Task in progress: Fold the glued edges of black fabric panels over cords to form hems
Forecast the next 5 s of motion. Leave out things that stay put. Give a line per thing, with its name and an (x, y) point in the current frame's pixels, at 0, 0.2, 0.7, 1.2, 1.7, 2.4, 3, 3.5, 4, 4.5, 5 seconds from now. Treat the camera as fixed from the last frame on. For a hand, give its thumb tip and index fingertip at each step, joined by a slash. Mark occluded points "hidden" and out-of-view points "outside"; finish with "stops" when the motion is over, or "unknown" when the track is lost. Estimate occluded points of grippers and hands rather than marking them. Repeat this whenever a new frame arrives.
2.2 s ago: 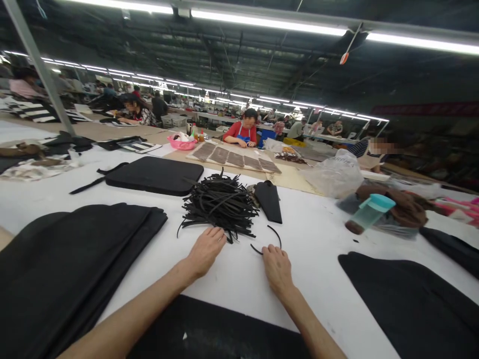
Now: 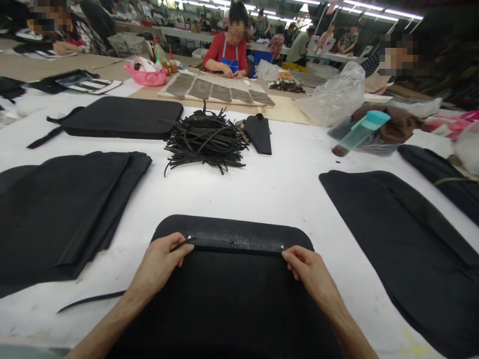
thin black cord: (129, 291) (131, 289) (134, 285) (133, 286) (135, 285) (136, 285) (134, 285) (129, 276) (189, 284) (237, 241) (238, 237)
left hand: (192, 244)/(180, 260) (190, 242)/(184, 257) (190, 240)/(185, 251) (185, 242)/(187, 247) (185, 244)/(186, 248) (186, 242)/(183, 247) (185, 244)/(184, 248) (175, 247)/(179, 245) (214, 289)/(208, 293) (187, 249)/(190, 245) (187, 229)/(186, 233)
right hand: (283, 252)/(287, 264) (287, 251)/(288, 264) (283, 251)/(286, 264) (282, 251)/(285, 261) (282, 250)/(286, 262) (287, 249)/(288, 262) (286, 251)/(291, 258) (283, 256)/(281, 250) (249, 272)/(254, 287) (281, 254)/(285, 265) (287, 240)/(290, 249)

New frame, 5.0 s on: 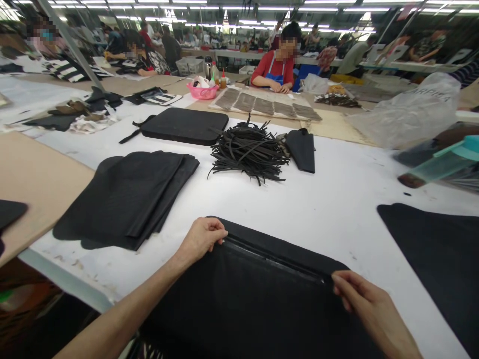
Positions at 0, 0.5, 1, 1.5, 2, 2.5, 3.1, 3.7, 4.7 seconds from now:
thin black cord: (275, 255) (273, 254) (271, 255) (271, 254) (269, 253) (268, 253) stops
left hand: (226, 232)/(224, 237) (220, 234)/(221, 238) (220, 234)/(220, 238) (222, 234)/(221, 233) (219, 245)/(232, 240) (219, 252)/(241, 242) (218, 253)/(242, 242) (240, 263)/(265, 251) (251, 294)/(264, 291)
right hand: (333, 275)/(334, 287) (327, 273)/(329, 284) (326, 271)/(328, 282) (327, 271)/(330, 284) (330, 273)/(332, 285) (330, 273)/(335, 287) (330, 274)/(335, 285) (282, 273)/(267, 254) (287, 243)/(287, 247)

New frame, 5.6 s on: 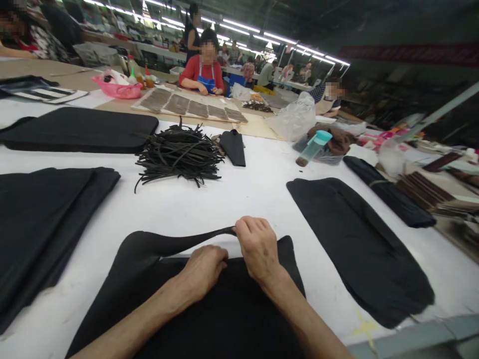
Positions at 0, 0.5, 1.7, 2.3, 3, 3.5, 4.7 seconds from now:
black fabric panel with slit: (198, 307) (202, 313) (205, 309) (209, 310) (209, 313) stops
left hand: (224, 263)/(227, 267) (221, 264)/(223, 268) (169, 265)/(189, 250) (193, 262)/(197, 268) (193, 276)/(199, 274) (195, 280)/(209, 265) (193, 279)/(207, 266)
right hand: (239, 230)/(238, 235) (238, 264)/(231, 263) (217, 259)/(211, 263) (215, 261)/(211, 266) (219, 272)/(212, 268) (235, 273)/(225, 267) (274, 268)/(264, 257)

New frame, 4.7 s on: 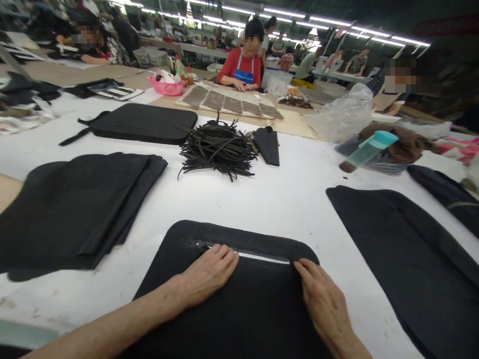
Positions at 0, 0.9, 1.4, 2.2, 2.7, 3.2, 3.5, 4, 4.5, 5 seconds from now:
black fabric panel with slit: (236, 304) (231, 303) (232, 300) (231, 302) (232, 305) (230, 305) (231, 298) stops
left hand: (224, 268)/(236, 258) (195, 256)/(198, 256) (192, 257)/(194, 256) (178, 256)/(196, 250) (180, 266)/(197, 251) (178, 246)/(190, 242) (187, 243)/(199, 242) (198, 241)/(200, 245) (198, 240)/(202, 242) (199, 235)/(200, 241)
right hand: (307, 277)/(295, 263) (248, 271)/(233, 255) (229, 263)/(217, 255) (210, 261)/(196, 249) (234, 269)/(223, 256) (232, 256)/(223, 251) (214, 249)/(210, 248) (215, 240)/(213, 245) (235, 246)/(230, 244) (249, 244)/(247, 251)

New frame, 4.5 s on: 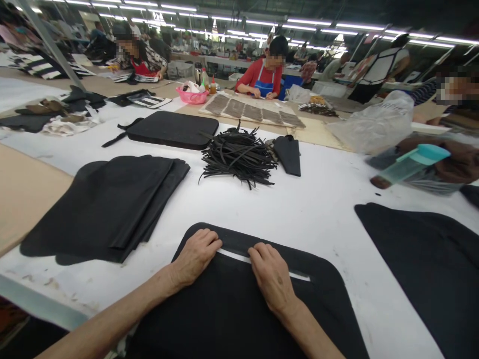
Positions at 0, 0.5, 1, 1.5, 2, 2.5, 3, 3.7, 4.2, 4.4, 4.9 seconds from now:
left hand: (217, 247)/(220, 249) (218, 242)/(219, 248) (218, 240)/(219, 247) (218, 241)/(224, 242) (222, 260)/(233, 249) (227, 265)/(250, 254) (198, 245)/(212, 234) (241, 267)/(257, 262) (242, 270)/(256, 259) (240, 270)/(253, 257) (245, 269)/(266, 261)
right hand: (254, 258)/(249, 256) (269, 258)/(267, 266) (270, 255)/(268, 262) (269, 255)/(268, 262) (271, 253)/(269, 259) (270, 253)/(269, 259) (270, 253)/(269, 260) (279, 263)/(277, 261) (300, 268)/(300, 274) (300, 265)/(300, 273) (306, 265)/(303, 272)

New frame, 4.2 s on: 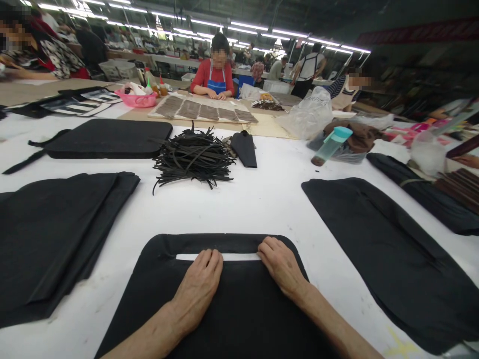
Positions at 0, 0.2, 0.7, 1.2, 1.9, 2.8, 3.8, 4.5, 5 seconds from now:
left hand: (207, 271)/(221, 255) (205, 271)/(218, 255) (210, 269)/(230, 254) (222, 272)/(232, 256) (233, 265)/(255, 250) (235, 265)/(260, 251) (195, 306)/(205, 273) (182, 291)/(184, 270) (177, 292)/(184, 274)
right hand: (260, 251)/(261, 256) (260, 248)/(261, 255) (265, 246)/(264, 253) (266, 248)/(264, 254) (265, 251)/(264, 251) (268, 250)/(273, 251) (242, 255)/(244, 260) (180, 252)/(182, 255) (190, 239)/(191, 241)

